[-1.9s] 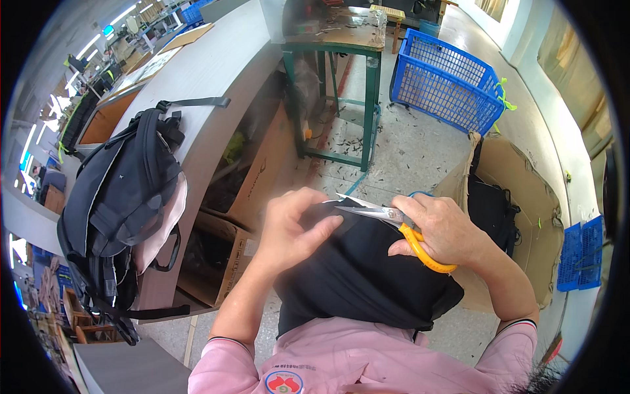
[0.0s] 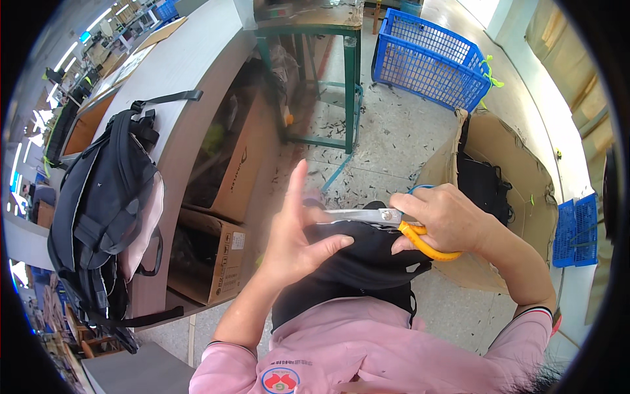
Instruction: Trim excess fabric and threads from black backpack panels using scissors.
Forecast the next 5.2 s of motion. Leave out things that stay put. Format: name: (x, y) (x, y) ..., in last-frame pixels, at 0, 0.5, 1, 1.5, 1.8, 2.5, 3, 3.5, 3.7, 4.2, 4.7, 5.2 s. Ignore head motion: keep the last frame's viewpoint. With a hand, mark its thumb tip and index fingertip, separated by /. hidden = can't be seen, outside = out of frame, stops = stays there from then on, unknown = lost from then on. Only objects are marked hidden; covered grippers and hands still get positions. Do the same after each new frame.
yellow-handled scissors: (392, 217) (335, 187) (450, 212) (523, 215) (485, 198) (414, 243) (422, 243) (417, 244) (415, 242) (412, 241) (407, 242) (405, 241)
black backpack panel: (359, 258) (333, 244) (328, 173) (406, 228) (425, 253) (351, 242) (355, 239) (349, 239) (348, 241) (343, 243) (341, 246) (338, 248)
left hand: (351, 242)/(298, 162) (244, 230)/(240, 205) (213, 139)/(206, 112) (377, 198)/(377, 171) (396, 220)/(399, 193) (350, 189)/(341, 188) (342, 188)/(333, 185) (335, 188)/(327, 187) (333, 192)/(324, 190) (324, 198)/(317, 196) (319, 205)/(311, 200) (316, 208)/(311, 203)
right hand: (397, 254)/(399, 208) (339, 206)/(335, 176) (402, 216)/(428, 187) (486, 235)/(517, 182) (474, 225)/(475, 185) (401, 258)/(413, 227) (404, 270)/(424, 231) (401, 267)/(417, 235) (399, 267)/(415, 234) (395, 267)/(411, 231) (393, 270)/(409, 232) (395, 271)/(408, 237)

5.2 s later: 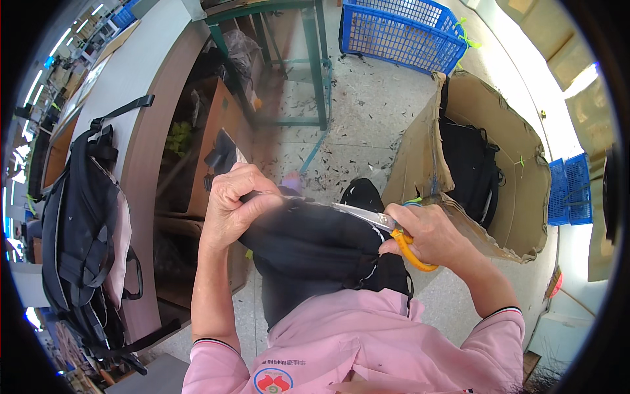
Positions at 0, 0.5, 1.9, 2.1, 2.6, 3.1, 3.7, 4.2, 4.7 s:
yellow-handled scissors: (389, 223) (385, 217) (364, 218) (373, 217) (381, 199) (367, 193) (357, 191) (348, 186) (348, 186)
black backpack panel: (313, 244) (313, 245) (287, 230) (289, 230) (282, 212) (280, 216) (277, 219) (273, 219) (273, 222)
left hand: (282, 203)/(275, 198) (290, 207)/(278, 198) (222, 136)/(217, 123) (231, 153)/(238, 137) (190, 177)/(190, 167) (186, 185)/(186, 174) (184, 193)/(184, 181) (186, 197)/(185, 185) (185, 202)/(184, 189)
right hand: (382, 257)/(392, 218) (381, 255)/(388, 214) (353, 260)/(343, 218) (361, 259)/(353, 215) (376, 254)/(380, 184) (368, 241)/(369, 182) (359, 234)/(361, 182) (353, 232)/(353, 178) (353, 233)/(352, 174)

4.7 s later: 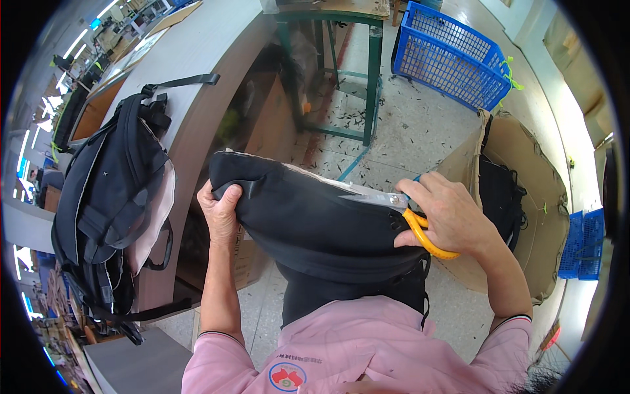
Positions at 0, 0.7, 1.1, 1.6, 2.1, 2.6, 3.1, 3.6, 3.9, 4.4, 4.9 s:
yellow-handled scissors: (400, 202) (386, 199) (376, 194) (365, 189) (361, 190) (355, 187) (351, 202) (352, 199) (354, 202) (341, 198) (359, 187)
black backpack panel: (320, 223) (316, 226) (318, 225) (316, 227) (316, 226) (312, 226) (308, 234) (309, 234) (309, 237) (309, 234) (315, 234)
left hand: (238, 186)/(236, 173) (240, 192)/(238, 179) (244, 197)/(241, 181) (246, 200)/(244, 185) (249, 197)/(246, 188) (249, 202)/(245, 180) (244, 205)/(247, 183) (241, 207)/(245, 189) (240, 211)/(247, 188) (244, 210)/(250, 189) (250, 212)/(254, 189)
right hand: (396, 245)/(405, 192) (384, 237)/(393, 192) (373, 231)/(386, 187) (367, 233)/(376, 180) (359, 232)/(368, 181) (353, 228)/(359, 178) (351, 246)/(353, 198) (349, 251)/(352, 189) (352, 254)/(353, 192) (339, 243)/(342, 189) (351, 235)/(353, 186)

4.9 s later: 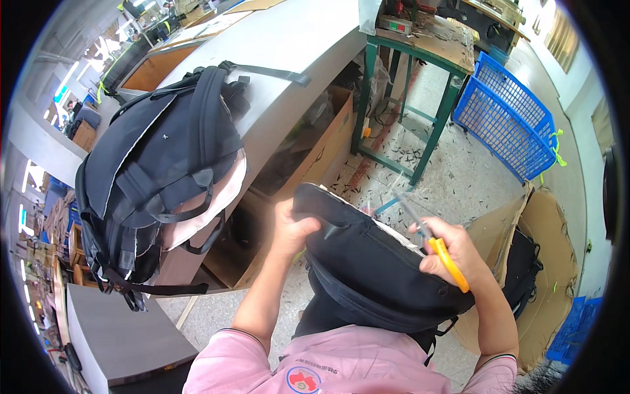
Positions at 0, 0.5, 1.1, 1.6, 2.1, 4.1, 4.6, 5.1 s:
yellow-handled scissors: (425, 232) (411, 218) (410, 230) (416, 238) (415, 236) (497, 251) hidden hidden
black backpack panel: (374, 264) (393, 285) (398, 296) (401, 302) (399, 301) (421, 260) hidden hidden
left hand: (318, 227)/(322, 204) (346, 236)/(343, 213) (354, 242)/(352, 218) (358, 246)/(357, 219) (358, 243)/(355, 221) (389, 216)/(378, 171) (110, 169)/(79, 174) (95, 183)/(93, 189)
right hand: (407, 274)/(418, 229) (400, 270)/(415, 204) (398, 268)/(416, 230) (401, 292)/(418, 223) (400, 275)/(424, 240) (482, 268)/(490, 230) unknown

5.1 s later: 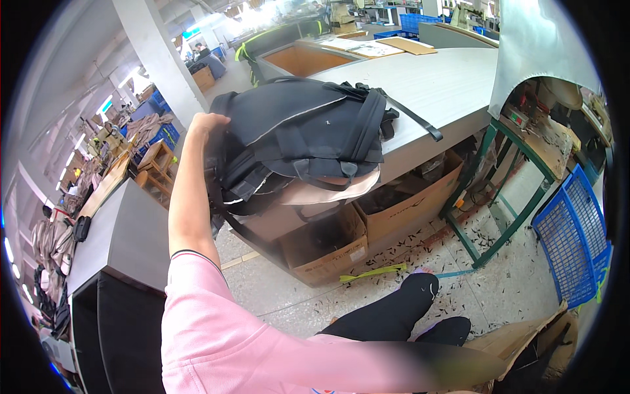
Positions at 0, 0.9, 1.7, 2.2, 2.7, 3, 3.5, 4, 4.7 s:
yellow-handled scissors: hidden (540, 303) (537, 307) (535, 310) (516, 315) (473, 363) (464, 377) (488, 334) (479, 329)
black backpack panel: (293, 126) (340, 72) (506, 323) (454, 298) (441, 292) (420, 280) (415, 281) (414, 283) (409, 284)
left hand: (224, 119)/(216, 123) (317, 149)/(315, 94) (437, 383)/(475, 381) (401, 305)/(420, 277) (506, 272)/(505, 247) (475, 218)/(478, 208) (442, 202)/(443, 190) (433, 207)/(431, 190) (423, 205)/(420, 192)
right hand: outside (545, 303)/(540, 288) (522, 279)/(527, 262) (516, 311)/(532, 297) (490, 322)/(525, 305) (465, 361)/(488, 357) (439, 378)/(474, 364) (458, 358)/(496, 326) (453, 352)/(486, 325)

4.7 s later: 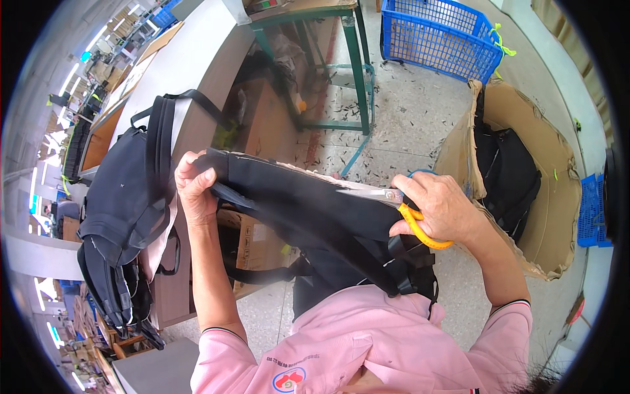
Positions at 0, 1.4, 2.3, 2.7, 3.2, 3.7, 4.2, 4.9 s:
yellow-handled scissors: (395, 197) (365, 200) (364, 205) (358, 203) (352, 203) (361, 189) (346, 184) (352, 183)
black backpack panel: (310, 215) (305, 224) (309, 229) (307, 230) (308, 232) (313, 229) (328, 241) (330, 243)
left hand: (213, 172)/(202, 166) (224, 188)/(211, 179) (228, 185)/(216, 183) (231, 187)/(220, 186) (234, 190)/(224, 188) (255, 187)/(247, 184) (280, 193)/(263, 189) (291, 195)/(279, 188)
right hand: (392, 240)/(398, 186) (364, 238)/(370, 188) (360, 242)/(367, 196) (353, 242)/(361, 195) (349, 242)/(353, 193) (354, 235)/(357, 178) (348, 233)/(349, 170) (351, 222)/(356, 173)

